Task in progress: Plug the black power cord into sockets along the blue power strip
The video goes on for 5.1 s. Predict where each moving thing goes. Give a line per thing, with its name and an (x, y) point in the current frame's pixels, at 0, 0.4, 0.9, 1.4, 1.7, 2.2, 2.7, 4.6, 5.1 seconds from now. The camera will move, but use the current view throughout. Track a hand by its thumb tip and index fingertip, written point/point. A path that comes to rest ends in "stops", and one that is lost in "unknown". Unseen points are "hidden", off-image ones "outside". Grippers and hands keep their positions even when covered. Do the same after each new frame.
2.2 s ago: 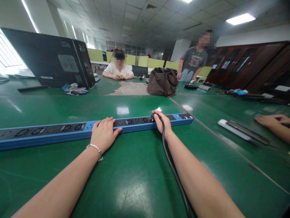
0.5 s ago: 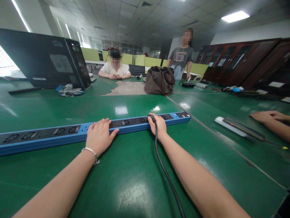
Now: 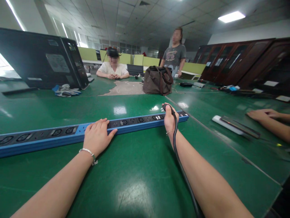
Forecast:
black power cord with plug: (177, 156) (183, 158) (189, 159) (184, 158) (185, 157) (189, 157) hidden (201, 156) (193, 156)

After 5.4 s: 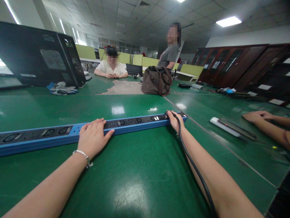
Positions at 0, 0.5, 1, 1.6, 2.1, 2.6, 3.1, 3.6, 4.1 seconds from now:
black power cord with plug: (190, 158) (188, 160) (184, 158) (186, 159) (195, 158) (195, 159) stops

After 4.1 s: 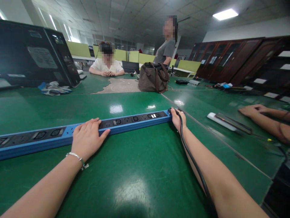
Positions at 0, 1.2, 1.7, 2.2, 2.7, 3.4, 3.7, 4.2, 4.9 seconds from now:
black power cord with plug: (191, 156) (166, 156) (164, 156) (160, 157) (160, 157) (162, 157) (143, 162) (129, 164) (115, 167)
right hand: (176, 107)/(172, 109) (145, 112)/(144, 110) (144, 113)/(143, 111) (143, 116)/(143, 112) (143, 116)/(142, 113) (141, 113)/(140, 110) (115, 116)/(114, 116) (106, 117)/(108, 116) (101, 121)/(106, 120)

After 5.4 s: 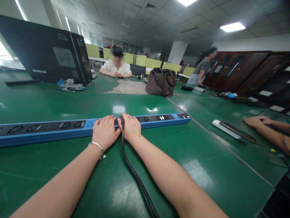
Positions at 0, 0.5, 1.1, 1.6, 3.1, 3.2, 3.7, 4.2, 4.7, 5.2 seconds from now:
black power cord with plug: (126, 159) (124, 159) (124, 159) (124, 160) (66, 164) (68, 164) (70, 167) (80, 176) (84, 177) (84, 175)
left hand: (119, 125)/(116, 120) (120, 127)/(120, 115) (126, 124)/(127, 117) (126, 124)/(127, 117) (86, 117)/(89, 114) (87, 118)/(90, 115) (90, 121)/(92, 116) (92, 129)/(93, 120) (93, 129)/(93, 118) (90, 127)/(92, 118)
right hand: (118, 119)/(121, 117) (122, 126)/(120, 114) (134, 130)/(131, 119) (134, 128)/(131, 119) stops

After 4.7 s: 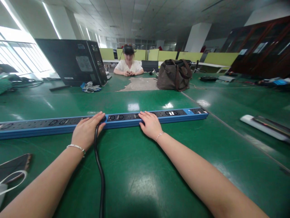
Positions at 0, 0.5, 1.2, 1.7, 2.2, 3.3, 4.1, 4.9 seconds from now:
black power cord with plug: (98, 162) (98, 161) (63, 159) (61, 161) (59, 161) (58, 168) (62, 166) (89, 164)
left hand: (104, 124)/(105, 114) (102, 122)/(104, 114) (64, 117)/(55, 113) (67, 119)/(65, 115) (71, 120)/(72, 117) (73, 124)/(73, 119) (71, 124)/(71, 118) (99, 118)/(100, 113)

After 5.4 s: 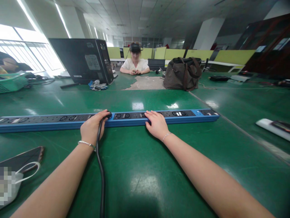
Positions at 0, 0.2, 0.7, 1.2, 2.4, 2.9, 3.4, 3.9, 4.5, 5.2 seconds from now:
black power cord with plug: (99, 159) (98, 160) (97, 158) (97, 158) (95, 154) (112, 152) (124, 153) (124, 154) (124, 154) (127, 165)
left hand: (107, 118)/(110, 113) (109, 119)/(111, 115) (109, 119)/(111, 115) (109, 120)/(110, 115) (103, 116)/(104, 111) (127, 112)/(126, 106) (135, 114)/(136, 108) (134, 114)/(135, 108) (134, 116)/(138, 111) (136, 119)/(139, 114)
right hand: (147, 122)/(143, 114) (147, 122)/(144, 114) (147, 122)/(144, 114) (147, 122)/(144, 114) (147, 122)/(144, 114) (147, 122)/(144, 114) (147, 122)/(144, 114) (147, 122)/(144, 114) (147, 122)/(144, 114) (119, 138)/(115, 133)

